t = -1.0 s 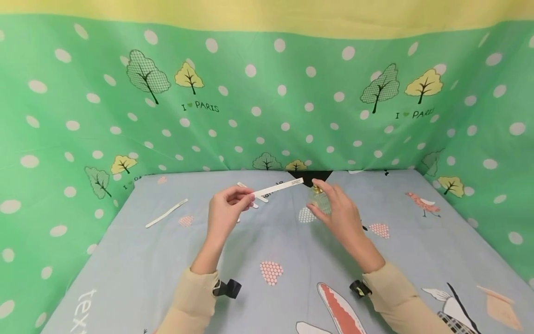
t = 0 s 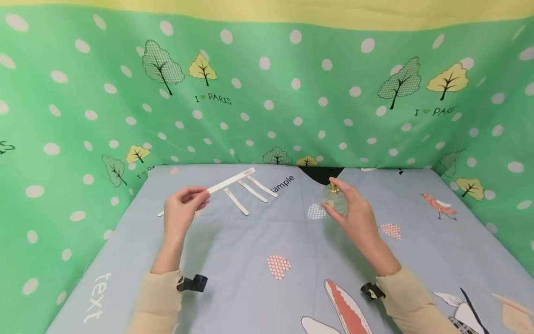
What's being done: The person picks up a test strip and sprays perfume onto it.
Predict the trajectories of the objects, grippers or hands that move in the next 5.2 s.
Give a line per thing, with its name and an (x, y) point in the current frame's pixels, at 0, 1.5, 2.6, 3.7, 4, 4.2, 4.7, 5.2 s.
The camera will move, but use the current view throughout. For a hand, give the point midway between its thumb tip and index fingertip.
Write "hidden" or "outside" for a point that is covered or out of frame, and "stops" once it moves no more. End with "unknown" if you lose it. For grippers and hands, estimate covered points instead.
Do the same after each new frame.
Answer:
white paper test strip: (229, 181) (180, 205) (181, 206) stops
left hand: (202, 191) (156, 216) (152, 220) (199, 205) (209, 204) (214, 203) (229, 206) (238, 211)

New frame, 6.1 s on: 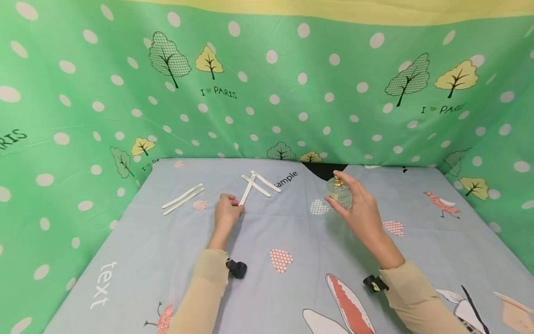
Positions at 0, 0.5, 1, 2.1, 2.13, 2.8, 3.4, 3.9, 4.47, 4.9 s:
white paper test strip: (247, 190) (256, 196) (264, 185) (293, 180) (294, 180) (300, 182) (295, 179) (288, 178) (276, 178) (268, 179)
left hand: (234, 204) (238, 203) (242, 196) (266, 187) (266, 187) (271, 188) (268, 186) (260, 185) (249, 185) (240, 186)

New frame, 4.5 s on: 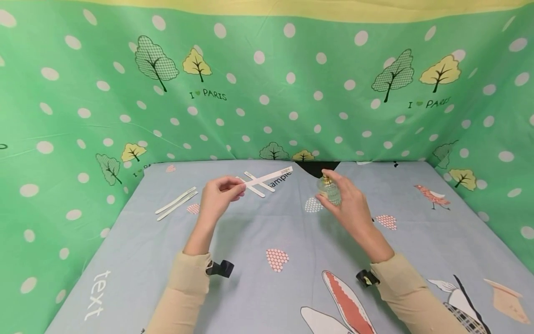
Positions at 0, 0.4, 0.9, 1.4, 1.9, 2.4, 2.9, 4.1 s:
white paper test strip: (268, 177) (259, 179) (250, 181) (241, 184) (232, 186) (223, 190) (207, 196) (180, 209)
left hand: (241, 186) (232, 187) (223, 189) (214, 193) (205, 196) (197, 200) (181, 207) (150, 219)

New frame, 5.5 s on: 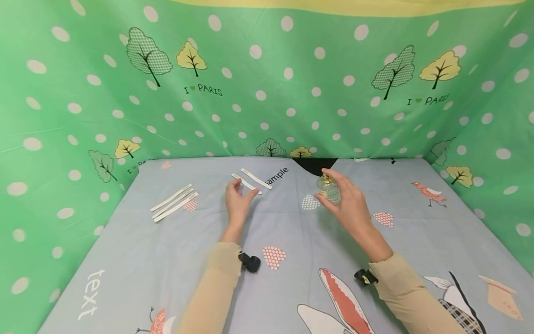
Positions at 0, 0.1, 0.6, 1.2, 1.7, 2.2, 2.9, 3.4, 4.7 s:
white paper test strip: (246, 184) (246, 184) (246, 184) (247, 179) (249, 183) (252, 178) (265, 175) (277, 180) (283, 187)
left hand: (245, 185) (246, 184) (244, 185) (232, 189) (235, 191) (239, 191) (248, 189) (258, 194) (261, 201)

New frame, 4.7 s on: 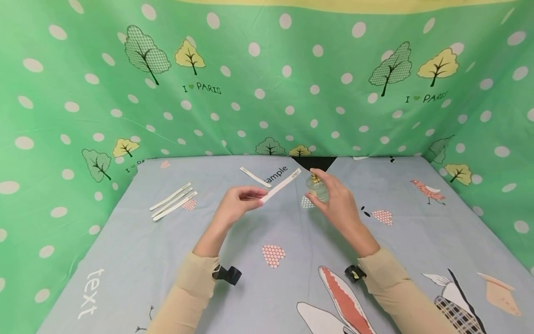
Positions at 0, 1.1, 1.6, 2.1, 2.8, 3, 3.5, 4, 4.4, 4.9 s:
white paper test strip: (281, 185) (203, 203) (184, 211) (180, 213) stops
left hand: (260, 199) (184, 216) (168, 225) (162, 228) (167, 206) (190, 196) (246, 185) (262, 178) (256, 180) (258, 185)

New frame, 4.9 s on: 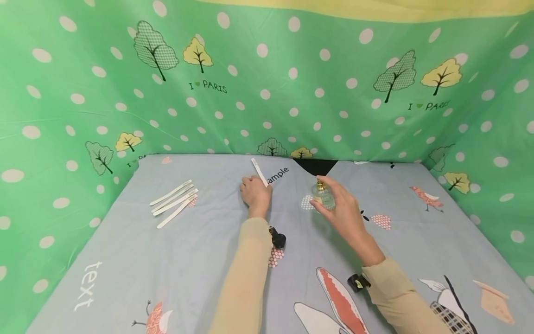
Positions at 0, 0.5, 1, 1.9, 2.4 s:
glass perfume bottle: (323, 195) (325, 195) (324, 190) (321, 179) (329, 178)
white paper test strip: (259, 173) (279, 175) (283, 169) (292, 168) (285, 170)
left hand: (260, 185) (266, 185) (263, 182) (265, 176) (258, 178)
right hand: (313, 190) (315, 189) (314, 184) (310, 173) (320, 171)

